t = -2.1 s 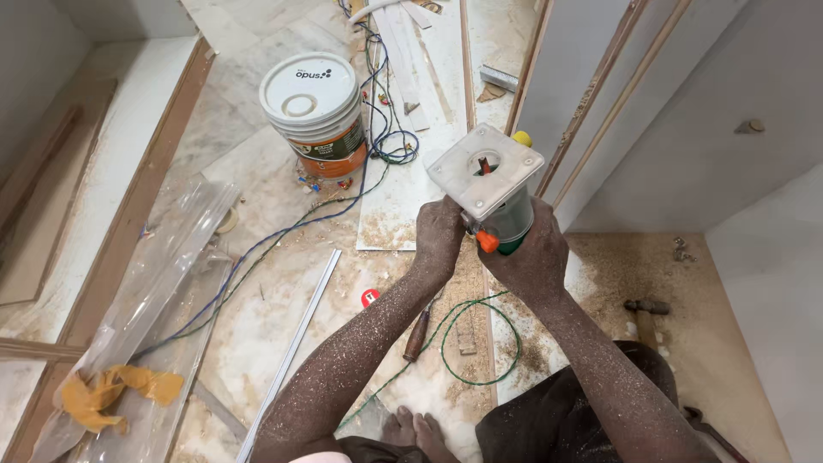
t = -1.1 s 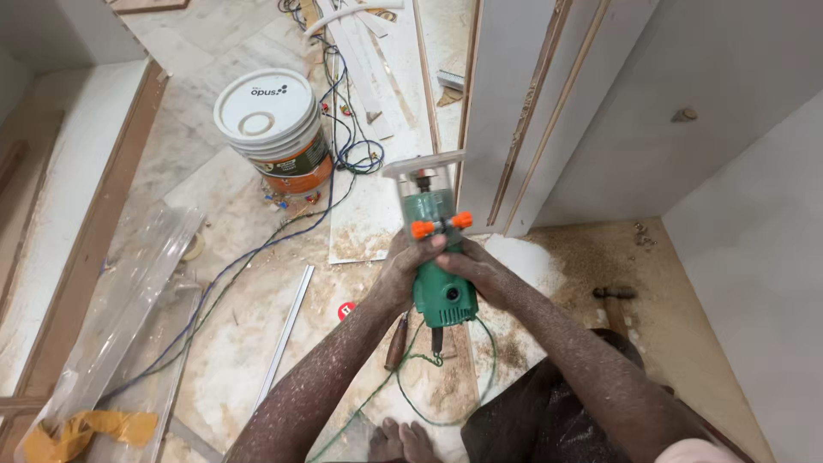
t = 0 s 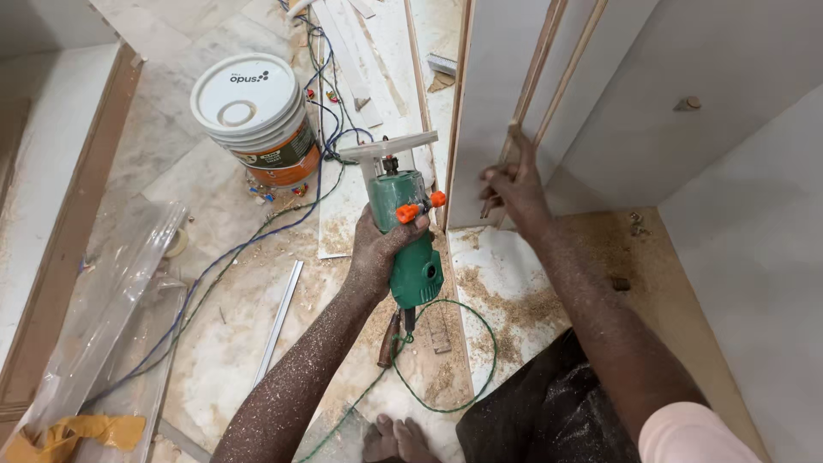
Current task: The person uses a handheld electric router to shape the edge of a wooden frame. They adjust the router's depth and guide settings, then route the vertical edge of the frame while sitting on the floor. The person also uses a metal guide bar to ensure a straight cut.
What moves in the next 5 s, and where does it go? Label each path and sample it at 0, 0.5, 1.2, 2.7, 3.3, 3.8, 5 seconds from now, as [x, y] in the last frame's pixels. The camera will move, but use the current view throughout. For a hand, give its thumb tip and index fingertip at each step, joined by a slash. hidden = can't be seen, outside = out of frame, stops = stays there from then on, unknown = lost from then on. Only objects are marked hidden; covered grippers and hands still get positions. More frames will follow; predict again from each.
green handheld electric router: [404, 229] [399, 235] [453, 219] [572, 205] [550, 229] [520, 242] [602, 218]
left hand: [422, 224]/[408, 199] [425, 232]/[397, 197] [487, 247]/[451, 192] [610, 225]/[557, 193] [578, 258]/[549, 229] [533, 265]/[517, 236] [639, 239]/[592, 211]
right hand: [489, 174]/[515, 129] [614, 276]/[618, 265] outside/[719, 414] outside/[769, 451] outside outside outside

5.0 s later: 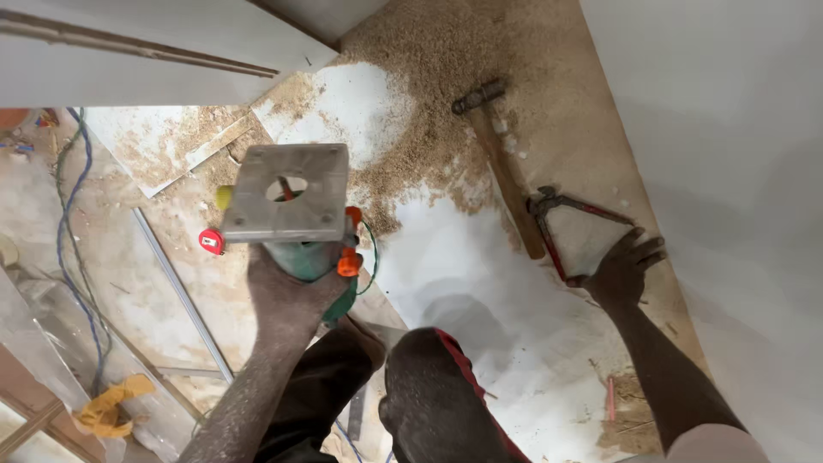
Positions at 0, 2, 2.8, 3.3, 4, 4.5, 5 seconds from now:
green handheld electric router: [304, 247] outside outside outside [39, 452] outside outside
left hand: [353, 261]/[302, 214] outside/[13, 453] outside outside outside/[0, 382] outside outside
right hand: [566, 280]/[643, 230] [608, 254]/[631, 260] outside [279, 421]/[208, 377] [233, 443]/[138, 396] unknown

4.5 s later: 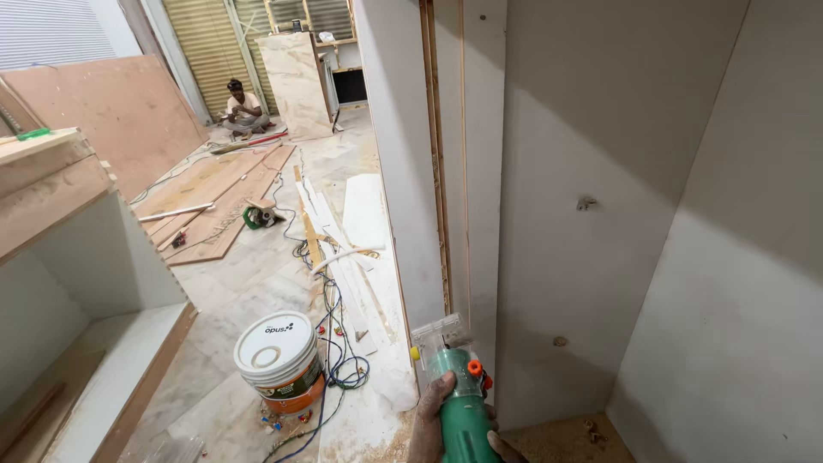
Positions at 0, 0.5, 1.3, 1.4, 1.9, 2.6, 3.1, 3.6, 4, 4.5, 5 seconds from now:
green handheld electric router: [463, 406] [466, 409] [478, 419] [475, 417] [457, 403] [402, 255] [410, 157] [409, 155] [434, 174] [443, 179] [385, 144]
left hand: [445, 373]/[477, 377] [449, 376]/[480, 380] [469, 381]/[472, 364] [466, 381]/[469, 365] [447, 368]/[453, 353] [392, 201]/[422, 213] [402, 104]/[420, 126] [369, 114]/[388, 140] [434, 167]/[419, 108] [451, 159]/[443, 115] [383, 138]/[369, 100]

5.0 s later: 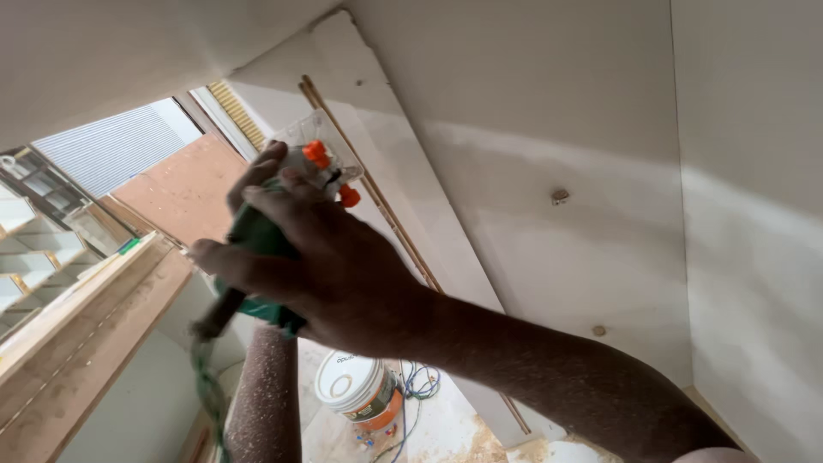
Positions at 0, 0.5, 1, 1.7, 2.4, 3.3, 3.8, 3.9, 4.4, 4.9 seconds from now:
green handheld electric router: [274, 225] [248, 210] [240, 205] [229, 186] [284, 113] [255, 105] [236, 109] [236, 110] [228, 110] [227, 111]
left hand: [283, 212]/[269, 176] [264, 211]/[260, 179] [263, 207]/[256, 178] [263, 198]/[253, 169] [301, 117]/[278, 89] [263, 122]/[280, 97] [250, 131]/[256, 109] [249, 132]/[254, 111] [245, 131]/[250, 115] [244, 131]/[250, 118]
right hand: [238, 295]/[212, 246] [212, 274]/[183, 237] [213, 269]/[176, 221] [211, 246]/[162, 197] [259, 171]/[232, 88] [240, 157]/[200, 65] [226, 138]/[181, 71] [230, 139]/[185, 71] [225, 128]/[180, 67] [230, 134]/[179, 68]

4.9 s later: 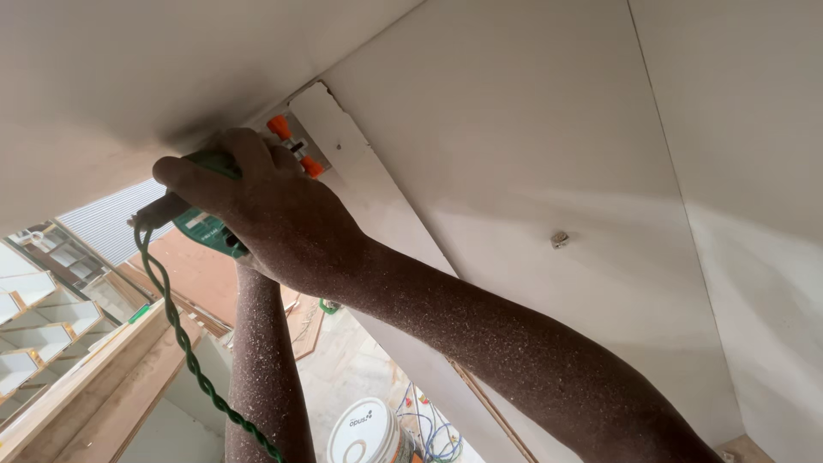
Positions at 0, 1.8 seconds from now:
green handheld electric router: [225, 190] [270, 166]
left hand: [246, 202]/[253, 189] [293, 153]/[285, 150]
right hand: [218, 220]/[164, 170] [253, 218]/[227, 160]

